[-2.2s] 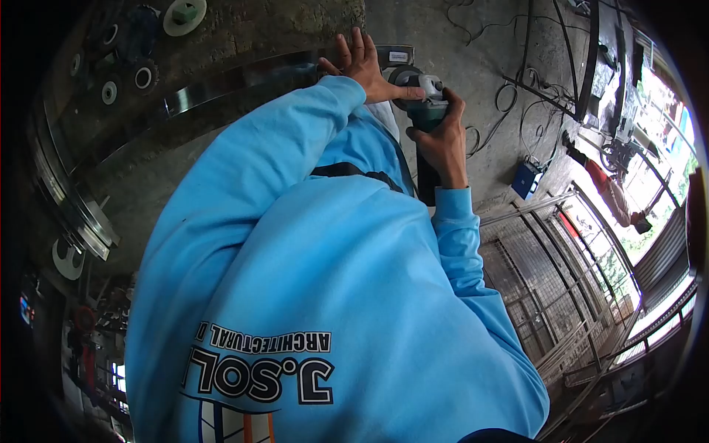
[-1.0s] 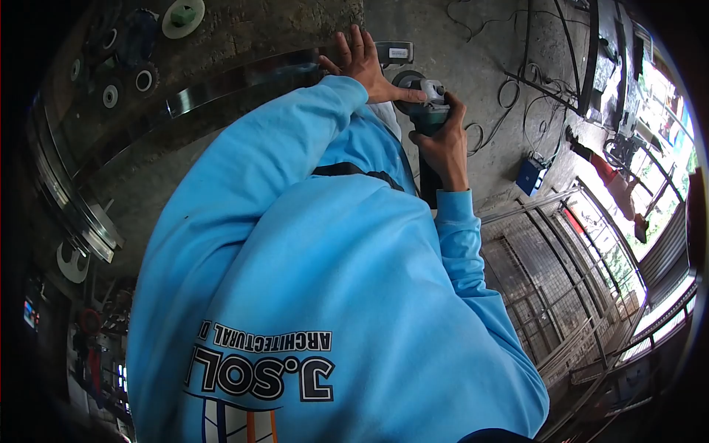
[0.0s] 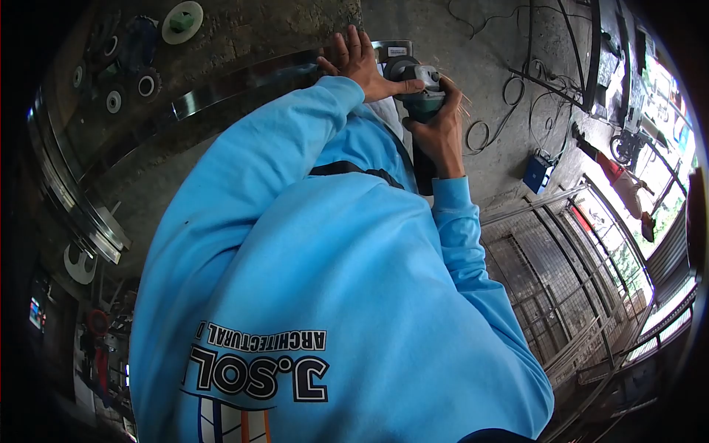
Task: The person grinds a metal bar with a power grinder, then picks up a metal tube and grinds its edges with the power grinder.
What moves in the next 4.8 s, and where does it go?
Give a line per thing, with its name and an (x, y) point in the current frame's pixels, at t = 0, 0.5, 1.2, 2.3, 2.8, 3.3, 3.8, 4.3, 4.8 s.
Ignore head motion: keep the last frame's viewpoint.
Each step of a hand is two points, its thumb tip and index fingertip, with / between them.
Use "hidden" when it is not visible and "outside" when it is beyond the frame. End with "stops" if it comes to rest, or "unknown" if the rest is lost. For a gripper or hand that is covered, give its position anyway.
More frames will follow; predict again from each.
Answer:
green and grey angle grinder: (422, 102) (422, 108) (428, 102) (439, 123) (426, 112) (426, 109) (422, 107) (424, 114) (424, 103)
shiny steel rectangular tube: (241, 78) (241, 76) (246, 93) (235, 78) (239, 81) (238, 82) (235, 81) (231, 77) (234, 75)
right hand: (411, 118)/(446, 79) (407, 125)/(444, 86) (412, 121)/(447, 82) (422, 135)/(462, 109) (411, 126)/(452, 95) (411, 125)/(451, 95) (405, 122)/(446, 91) (406, 129)/(447, 97) (405, 117)/(448, 89)

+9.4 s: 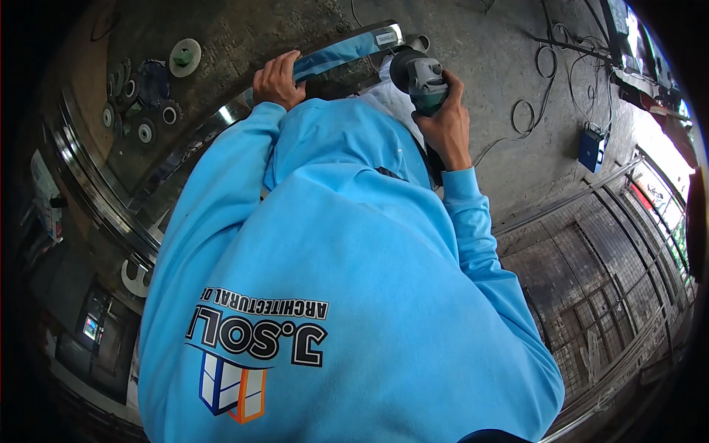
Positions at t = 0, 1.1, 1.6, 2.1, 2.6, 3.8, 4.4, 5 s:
green and grey angle grinder: (429, 93) (428, 96) (437, 101) (430, 85) (437, 105) (437, 89) stops
right hand: (419, 111)/(446, 72) (419, 109)/(449, 75) (427, 119)/(458, 83) (421, 100)/(450, 63) (422, 124)/(454, 86) (424, 108)/(457, 69) stops

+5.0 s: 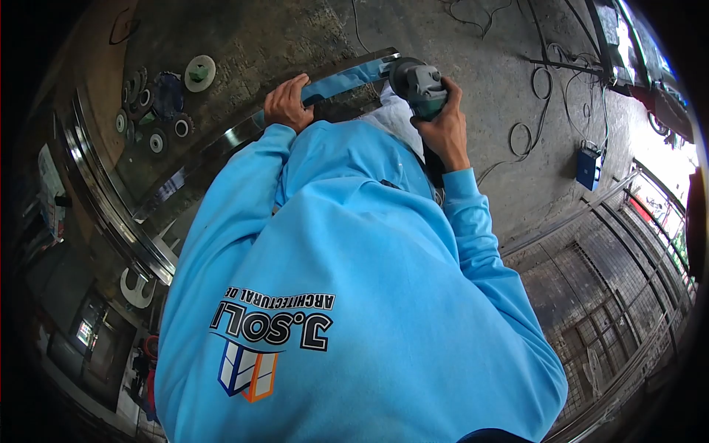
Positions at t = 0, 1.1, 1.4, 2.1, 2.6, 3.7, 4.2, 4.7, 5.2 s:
green and grey angle grinder: (427, 97) (423, 109) (428, 105) (429, 104) (435, 115) (435, 101) (431, 89) (467, 128) (450, 116)
shiny steel rectangular tube: (249, 127) (260, 116) (259, 115) (257, 118) (257, 125) (264, 126) (263, 126) (264, 118) (266, 115)
left hand: (306, 101)/(306, 77) (335, 96)/(322, 67) (334, 96)/(321, 68) (331, 96)/(317, 68) (334, 98)/(319, 71) (347, 93)/(336, 73) (348, 93)/(336, 74) (316, 101)/(321, 72) (339, 95)/(330, 67)
right hand: (415, 118)/(444, 79) (410, 126)/(443, 88) (414, 120)/(450, 85) (413, 121)/(447, 85) (421, 133)/(453, 95) (426, 122)/(448, 78) (425, 110)/(443, 65) (455, 147)/(485, 111) (438, 138)/(466, 97)

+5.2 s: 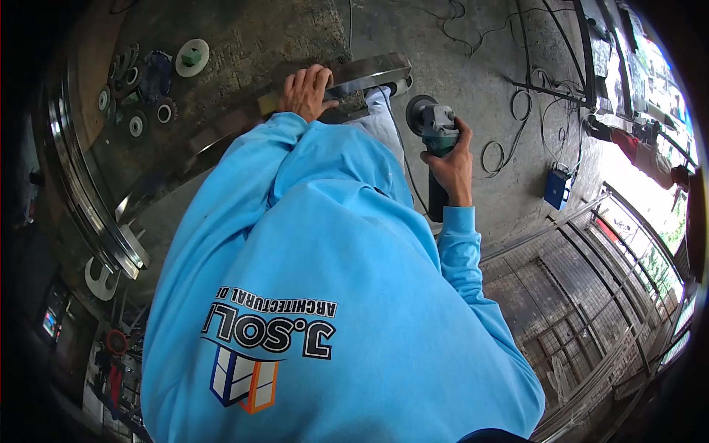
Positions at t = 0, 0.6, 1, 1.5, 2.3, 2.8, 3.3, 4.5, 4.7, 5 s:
green and grey angle grinder: (440, 135) (431, 130) (427, 119) (429, 115) (414, 94) (416, 94) (422, 93) (454, 135) (472, 166) (489, 166)
shiny steel rectangular tube: (257, 112) (258, 124) (261, 124) (257, 125) (259, 112) (260, 111) (257, 113) (342, 71) (341, 74) (308, 83)
left hand: (332, 100)/(329, 72) (328, 106)/(329, 80) (326, 107)/(330, 80) (324, 107)/(328, 80) (322, 87)/(332, 74) (328, 85)/(334, 76) (324, 88)/(333, 75) (324, 85)/(327, 62) (327, 90)/(326, 61) (306, 94)/(301, 67)
right hand: (426, 155)/(458, 119) (415, 149)/(448, 110) (416, 136)/(445, 100) (415, 135)/(446, 99) (402, 113)/(433, 72) (402, 115)/(435, 75) (405, 113)/(443, 77) (442, 140)/(479, 136) (457, 174)/(500, 161) (473, 175)/(514, 157)

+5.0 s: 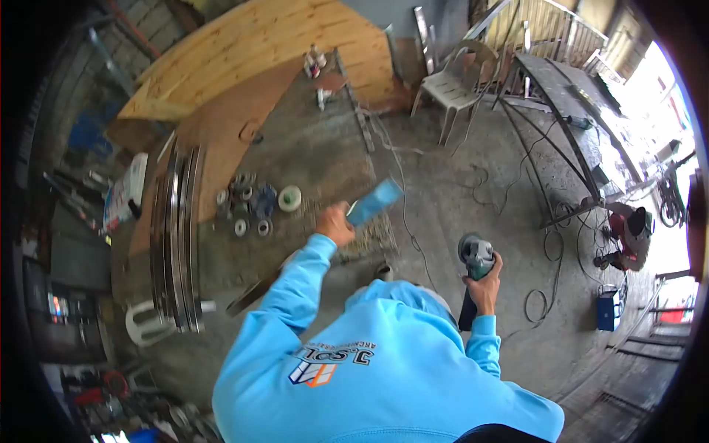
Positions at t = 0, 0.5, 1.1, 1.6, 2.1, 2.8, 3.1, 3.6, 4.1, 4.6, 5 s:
green and grey angle grinder: (479, 265) (480, 271) (443, 305) (411, 288) (373, 271) (344, 278) (339, 282) (333, 277) (337, 279) (335, 279) hidden
shiny steel rectangular tube: (350, 217) (256, 289) (333, 272) (337, 260) (340, 265) (354, 273) stops
left hand: (349, 224)/(347, 207) (287, 284)/(272, 280) (344, 276)/(328, 268) (345, 270)/(332, 261) (349, 273)/(329, 255) (341, 274)/(349, 260) (342, 262)/(347, 261) (340, 275)/(345, 261) stops
right hand: (468, 277)/(497, 251) (474, 284)/(493, 252) (429, 315)/(460, 288) (401, 303)/(422, 265) (376, 288)/(371, 243) (345, 296)/(346, 251) (341, 300)/(339, 256) (335, 293)/(335, 251) stops

